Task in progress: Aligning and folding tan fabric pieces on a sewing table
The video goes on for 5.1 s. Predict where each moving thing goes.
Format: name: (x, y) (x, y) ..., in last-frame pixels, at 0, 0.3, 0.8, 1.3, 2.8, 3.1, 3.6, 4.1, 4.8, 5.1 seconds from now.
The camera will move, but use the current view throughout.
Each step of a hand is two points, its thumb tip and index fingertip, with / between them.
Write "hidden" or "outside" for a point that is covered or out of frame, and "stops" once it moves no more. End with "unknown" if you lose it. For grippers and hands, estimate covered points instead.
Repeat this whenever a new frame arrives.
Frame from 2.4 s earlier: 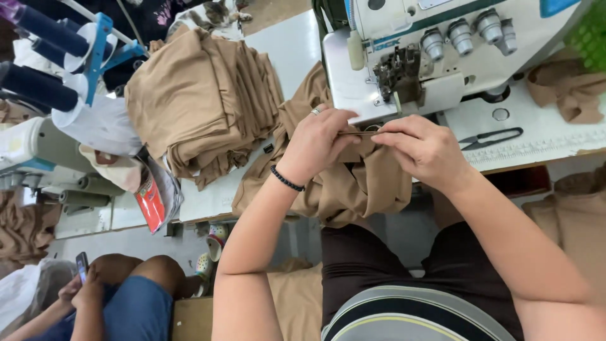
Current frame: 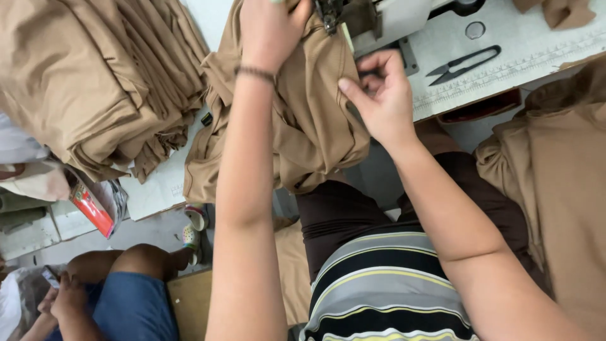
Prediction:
tan fabric garment: (298, 104) (286, 99) (308, 118) (297, 107) (311, 105) (310, 109) (284, 97) (282, 103) (266, 121) (258, 129)
right hand: (340, 82)/(364, 68) (346, 94)/(349, 81) (325, 77)/(355, 94) (329, 76)/(335, 93) (340, 90)/(352, 102) (337, 90)/(347, 91) (350, 96)/(351, 106) (362, 125)/(364, 131) (321, 143)/(345, 129) (281, 228)/(268, 221)

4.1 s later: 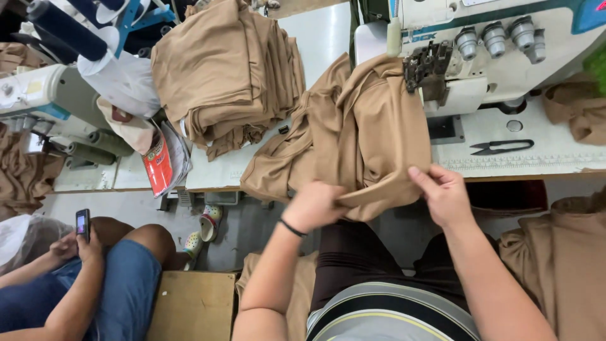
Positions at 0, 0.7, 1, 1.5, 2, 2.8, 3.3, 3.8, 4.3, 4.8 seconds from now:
tan fabric garment: (350, 137) (342, 139) (341, 138) (342, 145) (353, 145) (344, 131) (337, 140) (339, 143) (342, 136) (344, 149)
left hand: (346, 211)/(340, 197) (277, 179)/(278, 188) (334, 176)/(349, 181) (318, 238)/(346, 179) (332, 127)/(314, 113) (350, 216)/(348, 210) (342, 214)/(345, 201) (345, 215)/(348, 213) (353, 218)/(353, 220) (345, 210)/(344, 210)
right hand: (408, 172)/(408, 178) (375, 170)/(398, 165) (332, 214)/(325, 204) (369, 214)/(369, 217) (378, 106)/(377, 107) (362, 156)/(359, 152) (355, 215)/(361, 212) (355, 211)/(358, 206) (357, 195)/(348, 191) (357, 207)/(369, 197)

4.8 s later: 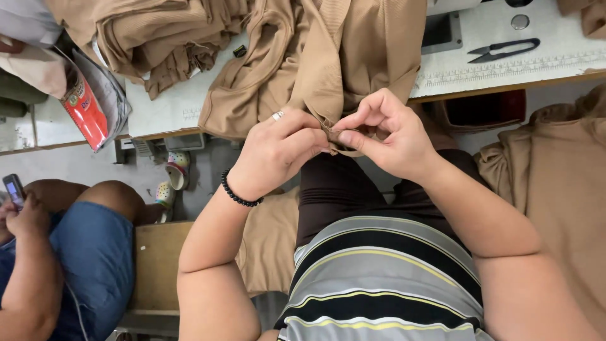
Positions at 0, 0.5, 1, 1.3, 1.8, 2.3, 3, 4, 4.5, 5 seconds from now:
tan fabric garment: (322, 62) (321, 63) (319, 79) (311, 75) (326, 73) (342, 65) (341, 57) (342, 66) (343, 73) (343, 78)
left hand: (329, 142)/(326, 143) (329, 146)/(323, 148) (259, 213)/(267, 210) (259, 254)/(259, 258) (300, 256)/(297, 256) (304, 239)/(303, 242) (298, 239)/(291, 243) (315, 244)/(310, 247) (349, 246)/(346, 245) (359, 252)/(359, 253)
right hand: (341, 138)/(355, 124) (336, 143)/(355, 149) (407, 87)/(410, 89) (405, 44)/(332, 39) (393, 28)/(411, 22) (390, 36)/(411, 30) (378, 3)/(384, 24) (394, 36)/(389, 46) (387, 82)/(387, 79) (380, 88)/(399, 90)

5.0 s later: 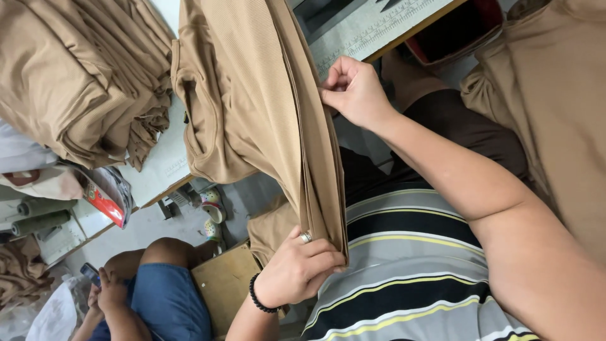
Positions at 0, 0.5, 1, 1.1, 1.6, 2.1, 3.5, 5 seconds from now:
tan fabric garment: (265, 109) (264, 110) (264, 103) (261, 98) (245, 84) (250, 89) (257, 98) (244, 75)
left hand: (339, 264)/(343, 262) (340, 264)/(342, 262) (323, 278)/(326, 283) (326, 292)/(326, 292) (324, 231)/(323, 230) (322, 208)/(323, 204) (331, 214)/(330, 209) (323, 139)/(319, 141)
right hand: (315, 92)/(331, 88) (310, 90)/(312, 97) (314, 98)/(318, 95) (313, 99)/(312, 92) (288, 34)/(287, 29) (296, 59)/(313, 42) (302, 67)/(310, 49) (301, 42)/(321, 30)

